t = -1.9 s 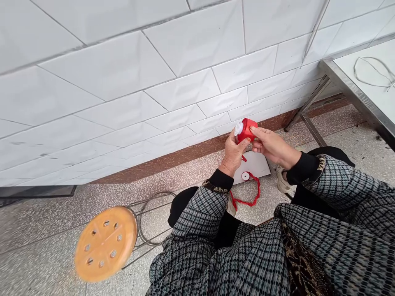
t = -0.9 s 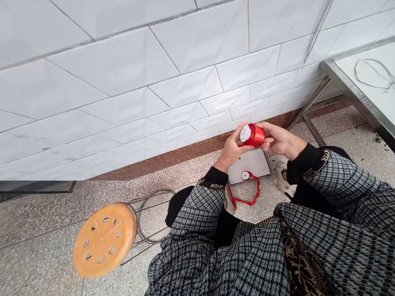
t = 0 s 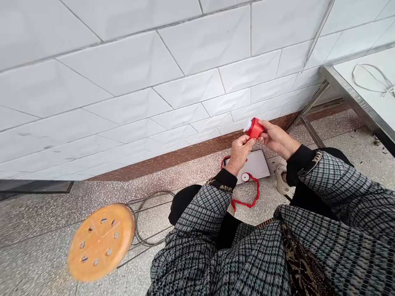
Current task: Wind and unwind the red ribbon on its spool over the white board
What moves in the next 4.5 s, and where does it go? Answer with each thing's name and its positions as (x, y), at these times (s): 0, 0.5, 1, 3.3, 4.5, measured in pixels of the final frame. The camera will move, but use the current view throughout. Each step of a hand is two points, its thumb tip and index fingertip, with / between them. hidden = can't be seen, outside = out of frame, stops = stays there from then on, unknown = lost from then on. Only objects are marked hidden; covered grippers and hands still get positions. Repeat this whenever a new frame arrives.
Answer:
red ribbon spool: (254, 128) (251, 133) (247, 129) (273, 92) (247, 120)
left hand: (257, 138)/(252, 145) (257, 142)/(247, 124) (253, 134)/(246, 124) (233, 126)/(230, 123) unknown
right hand: (257, 122)/(260, 124) (254, 125)/(254, 126) (247, 123)/(252, 131) (269, 96)/(267, 101) (249, 113)/(252, 118)

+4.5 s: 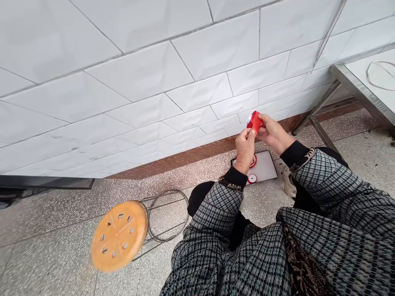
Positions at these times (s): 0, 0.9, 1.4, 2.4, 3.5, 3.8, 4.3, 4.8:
red ribbon spool: (254, 122) (260, 131) (260, 134) (262, 126) (262, 136) (260, 132) (269, 125) (262, 141)
right hand: (257, 115)/(260, 119) (262, 124)/(264, 126) (260, 128)/(265, 128) (264, 121)/(266, 121) (264, 126)/(265, 131) (263, 124)/(264, 132) (270, 119)/(276, 121) (264, 134)/(268, 134)

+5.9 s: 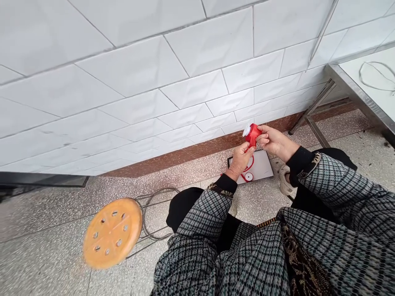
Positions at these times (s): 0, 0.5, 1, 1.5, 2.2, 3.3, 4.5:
red ribbon spool: (252, 133) (246, 135) (239, 139) (238, 128) (242, 136) (248, 132) (245, 146)
left hand: (256, 145)/(251, 152) (245, 145)/(240, 138) (242, 152)/(236, 131) (243, 134)/(232, 128) unknown
right hand: (257, 130)/(261, 127) (252, 131)/(250, 128) (244, 134)/(242, 131) (237, 123)/(240, 128) (244, 129)/(245, 129) (250, 126)/(251, 126) (244, 135)/(245, 144)

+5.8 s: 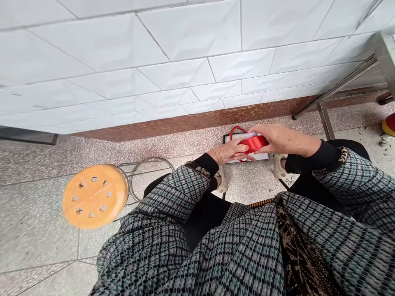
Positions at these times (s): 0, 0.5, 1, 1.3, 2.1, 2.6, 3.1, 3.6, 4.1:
red ribbon spool: (254, 145) (262, 136) (263, 129) (261, 126) (256, 127) (259, 128) (262, 121) stops
left hand: (251, 147)/(255, 147) (250, 138)/(243, 141) (248, 133)/(244, 135) (249, 126)/(255, 123) (244, 133)/(252, 140) (257, 131)/(254, 135) (253, 129)/(247, 132) (251, 123)/(247, 127) (252, 123)/(246, 127)
right hand: (253, 153)/(248, 140) (260, 146)/(258, 133) (264, 140)/(262, 122) (262, 134)/(261, 116) (259, 135)/(251, 115) (261, 129)/(251, 111) (267, 121)/(259, 110) (263, 122)/(257, 111) unknown

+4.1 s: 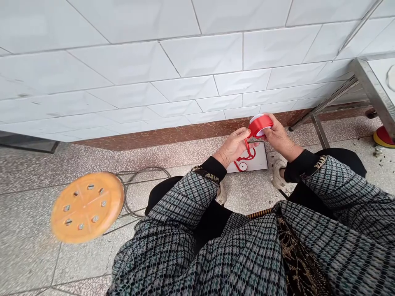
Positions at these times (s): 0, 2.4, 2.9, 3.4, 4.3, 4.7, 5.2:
red ribbon spool: (261, 126) (305, 93) (303, 96) (276, 101) (254, 123) (256, 122) (261, 118)
left hand: (252, 130)/(246, 134) (244, 122)/(238, 111) unknown

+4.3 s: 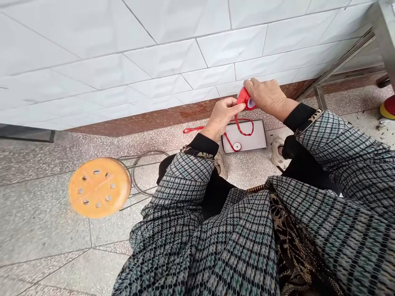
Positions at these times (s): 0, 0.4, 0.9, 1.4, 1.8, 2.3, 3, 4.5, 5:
red ribbon spool: (248, 99) (250, 97) (255, 92) (256, 88) (254, 85) (251, 85) (245, 88) (248, 85) (248, 87)
left hand: (247, 103)/(241, 106) (242, 96)/(237, 104) (239, 99)/(238, 102) (246, 92)/(242, 102) (247, 89)/(244, 104) (247, 88)/(242, 98) (239, 92)/(237, 102) (241, 86)/(234, 101) (244, 88)/(236, 101)
right hand: (252, 91)/(248, 88) (251, 95)/(251, 88) (261, 89)/(258, 83) (263, 87)/(259, 79) (255, 87)/(251, 84) (241, 84)/(245, 89) (238, 90)/(239, 90) (243, 87)/(244, 84) (239, 86)/(245, 87)

